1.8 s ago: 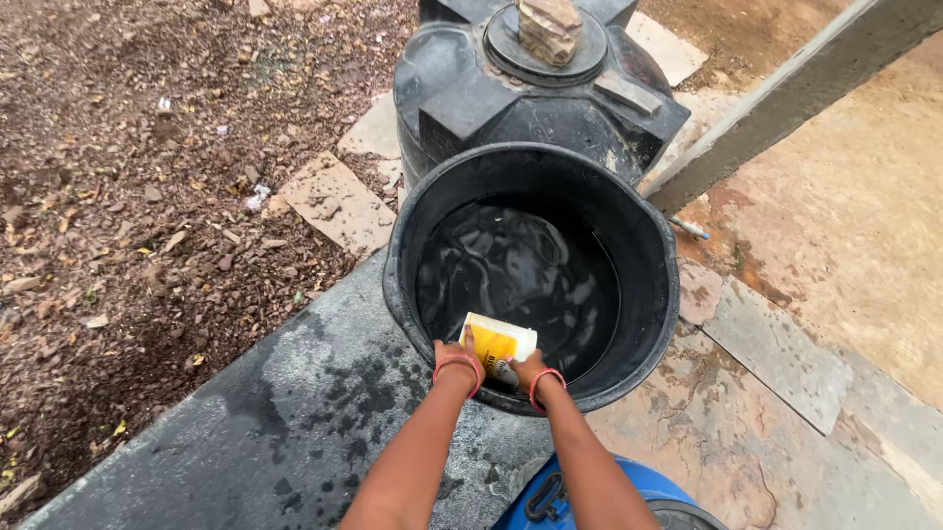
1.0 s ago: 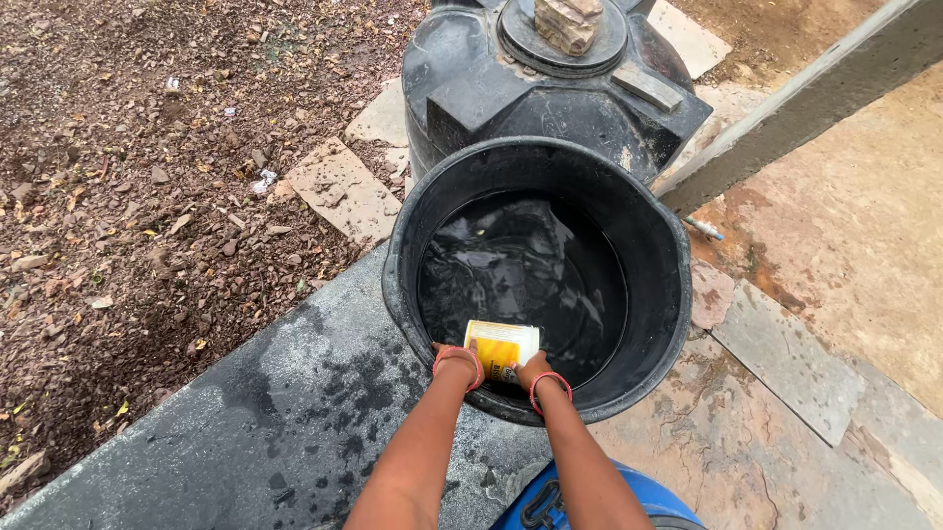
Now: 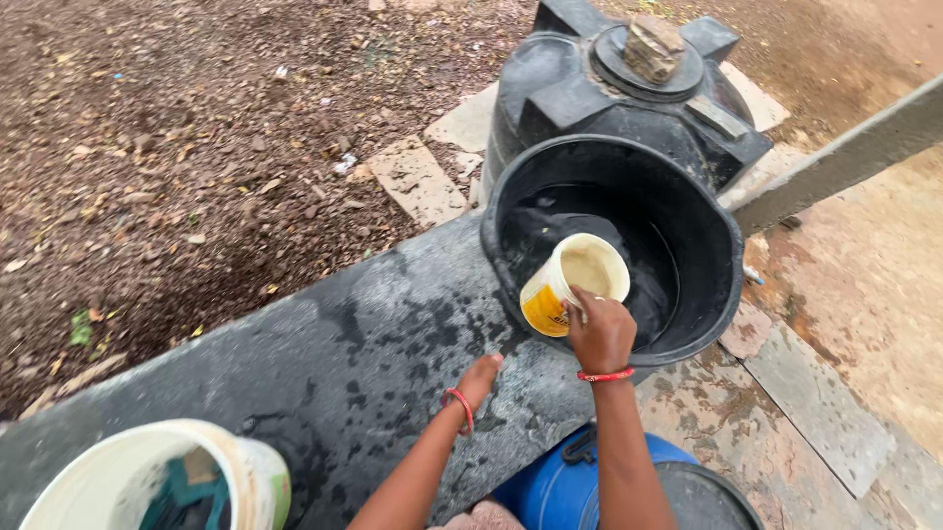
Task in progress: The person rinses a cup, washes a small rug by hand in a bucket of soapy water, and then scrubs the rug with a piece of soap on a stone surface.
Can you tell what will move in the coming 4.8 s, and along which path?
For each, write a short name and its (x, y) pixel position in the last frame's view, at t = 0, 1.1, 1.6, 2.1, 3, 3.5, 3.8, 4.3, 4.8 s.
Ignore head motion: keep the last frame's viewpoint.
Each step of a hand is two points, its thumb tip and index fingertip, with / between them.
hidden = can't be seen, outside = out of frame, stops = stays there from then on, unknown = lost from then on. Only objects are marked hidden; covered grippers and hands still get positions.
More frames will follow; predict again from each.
white and yellow plastic cup: (572, 284) (382, 476) (427, 434) (392, 450) (440, 382) (453, 407) (471, 409) (441, 440) (402, 470)
left hand: (499, 352)/(504, 350) (316, 479)/(358, 457) (373, 425)/(408, 417) (338, 460)/(378, 439) (384, 377)/(419, 369) (401, 395)/(438, 391) (421, 396)/(438, 399) (385, 429)/(424, 422) (342, 465)/(380, 456)
right hand: (566, 304)/(572, 287) (446, 387)/(426, 404) (482, 372)/(477, 353) (423, 366)/(404, 361) (497, 317)/(483, 301) (509, 344)/(492, 332) (527, 360)/(512, 345) (501, 374)/(490, 368) (459, 394)/(446, 385)

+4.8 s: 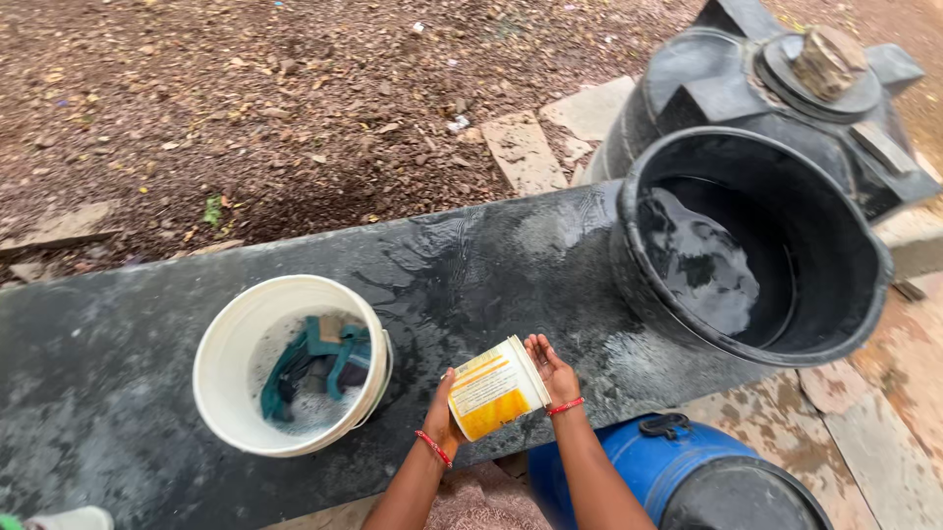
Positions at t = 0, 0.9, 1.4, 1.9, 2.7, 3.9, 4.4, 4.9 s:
white and yellow plastic cup: (497, 389) (443, 436) (429, 450) (468, 470) (588, 436) (472, 408) (464, 388) (505, 355)
left hand: (449, 369)/(475, 374) (393, 417)/(428, 409) (375, 437)/(410, 422) (410, 454)/(441, 444) (534, 404)/(546, 417) (434, 389)/(425, 396) (415, 376)/(446, 373) (467, 344)/(482, 354)
right hand: (549, 341)/(538, 332) (496, 365)/(478, 356) (474, 368)/(456, 359) (506, 392)/(488, 383) (635, 389)/(621, 372) (515, 364)/(492, 361) (520, 354)/(492, 357) (548, 325)/(528, 327)

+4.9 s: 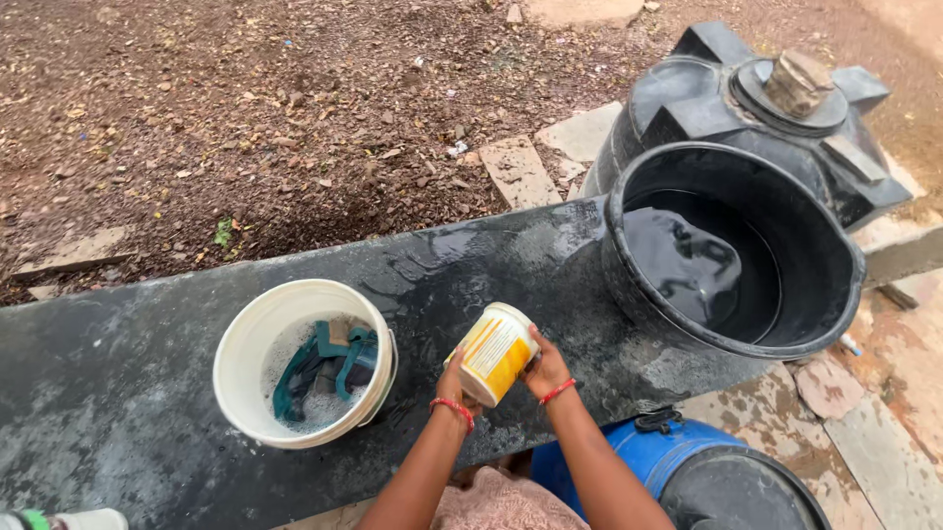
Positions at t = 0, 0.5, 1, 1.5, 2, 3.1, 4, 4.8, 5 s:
white and yellow plastic cup: (492, 353) (587, 311) (700, 286) (708, 274) (696, 281) (726, 286) stops
left hand: (456, 345)/(472, 356) (535, 317)/(525, 324) (637, 298)/(615, 296) (654, 307)/(640, 292) (657, 318)/(641, 304) (572, 304)/(558, 296) (428, 323)/(429, 316) (368, 389)/(369, 382) (382, 385)/(380, 387)
right hand: (533, 325)/(515, 329) (616, 308)/(595, 312) (723, 316)/(696, 307) (702, 310)/(706, 314) (675, 318)/(678, 313) (588, 306)/(592, 297) (438, 336)/(436, 318) (382, 415)/(376, 396) (397, 412)/(388, 388)

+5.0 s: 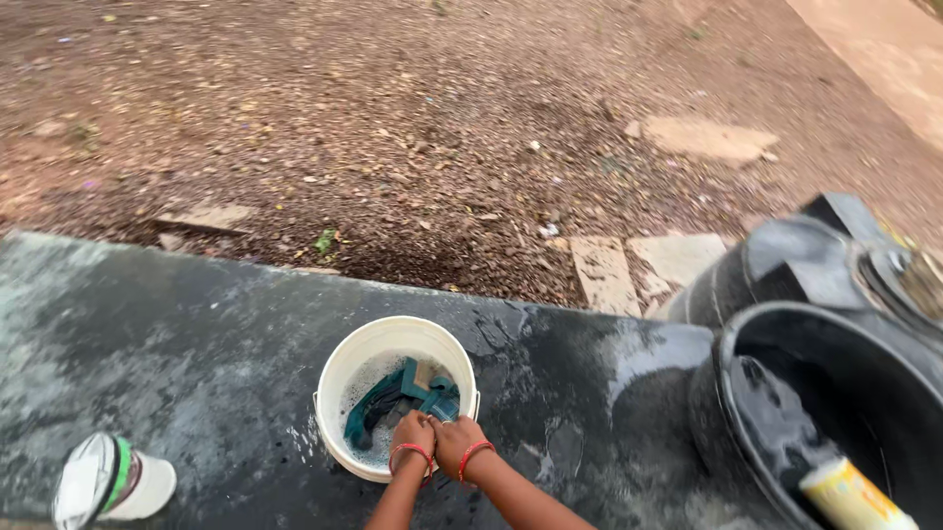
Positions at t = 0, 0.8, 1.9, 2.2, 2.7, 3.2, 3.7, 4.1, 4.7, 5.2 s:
small dark checked rug: hidden hidden hidden hidden hidden hidden (404, 393) (423, 386) (417, 377) (425, 382)
teal cloth: (401, 397) (416, 388) (423, 400) (419, 404) (415, 387) (413, 395) (414, 419) stops
left hand: (428, 414)/(424, 414) (417, 404)/(392, 393) (410, 391)/(407, 381) (401, 391)/(398, 374) (399, 390)/(399, 360) (407, 381)/(394, 387) (408, 397)/(398, 387) (429, 394)/(425, 380) (378, 338)/(382, 346) (353, 345)/(405, 356)
right hand: (437, 446)/(434, 418) (451, 434)/(445, 414) (443, 441)/(426, 404) (428, 430)/(422, 401) (418, 413)/(410, 393) (417, 414)/(415, 403) (413, 419)/(420, 386) (406, 413)/(437, 358) (433, 371)/(439, 362) (472, 345)/(451, 335)

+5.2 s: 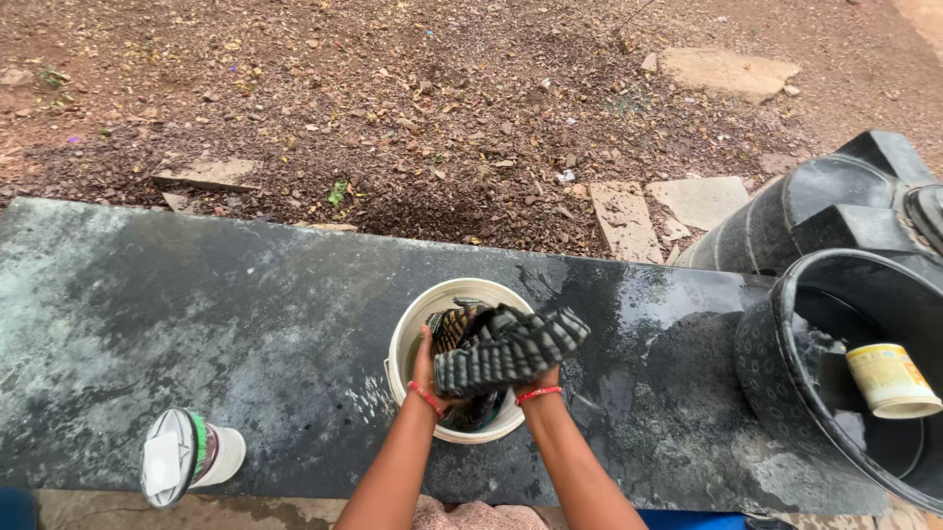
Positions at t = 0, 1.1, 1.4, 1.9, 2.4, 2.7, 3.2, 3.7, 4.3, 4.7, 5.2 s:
small dark checked rug: (495, 358) (510, 335) (514, 341) (571, 348) (626, 369) (623, 367) (612, 364) stops
white plastic bucket: (466, 361) (466, 361) (466, 361) (466, 361) (466, 361) (466, 361) (466, 361) (466, 361) (466, 361) (466, 361) (446, 351)
left hand: (422, 322)/(471, 331) (474, 294)/(487, 295) (471, 305)/(486, 305) (546, 298)/(557, 302) (611, 325)/(611, 327) (619, 339)/(606, 339) (581, 350)/(603, 333) (567, 346)/(571, 340) (563, 350)/(559, 350) (548, 356)/(538, 354) (540, 384)/(528, 368)
right hand: (541, 319)/(518, 309) (522, 312)/(494, 304) (531, 322)/(504, 313) (600, 326)/(570, 307) (676, 338)/(640, 318) (665, 355)/(641, 343) (648, 377)/(654, 345) (665, 364)/(665, 352) (617, 363)/(614, 354) (543, 346)/(537, 330) (513, 362)/(523, 337)

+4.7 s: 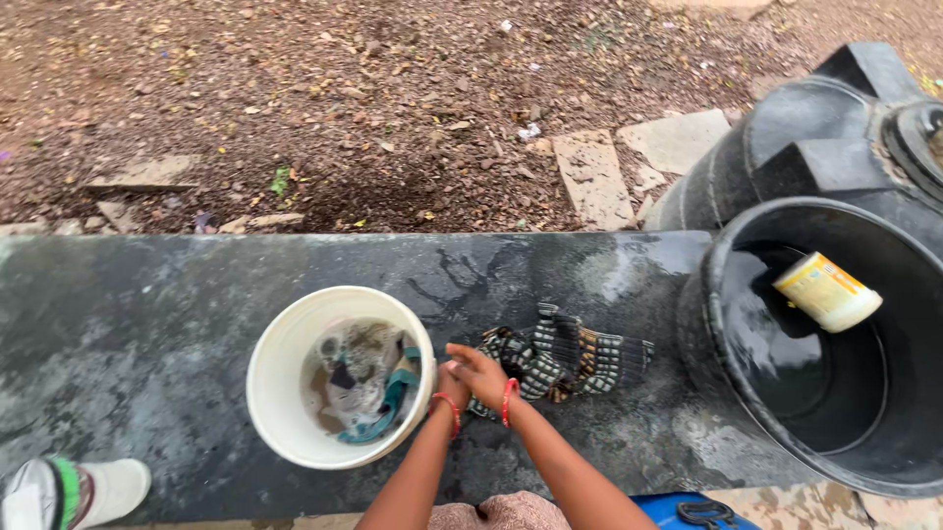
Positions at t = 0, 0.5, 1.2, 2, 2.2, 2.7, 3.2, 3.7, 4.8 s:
small dark checked rug: (553, 362) (553, 362) (553, 362) (541, 356) (539, 355) (539, 355) (537, 366) (544, 369) (529, 344)
white plastic bucket: (340, 377) (335, 390) (307, 381) (277, 402) stops
left hand: (471, 367)/(463, 365) (470, 395)/(457, 380) (439, 394)/(421, 371) (524, 383)/(505, 365) (546, 376)/(523, 352) (552, 375)/(542, 351) (574, 410)/(590, 400) (559, 427)/(545, 394) (464, 333)/(487, 334)
right hand: (448, 365)/(446, 346) (410, 390)/(429, 356) (382, 390)/(401, 353) (549, 378)/(555, 367) (559, 367)/(563, 356) (558, 350)/(574, 334) (567, 382)/(613, 355) (586, 359)/(578, 366) (578, 345)/(569, 333)

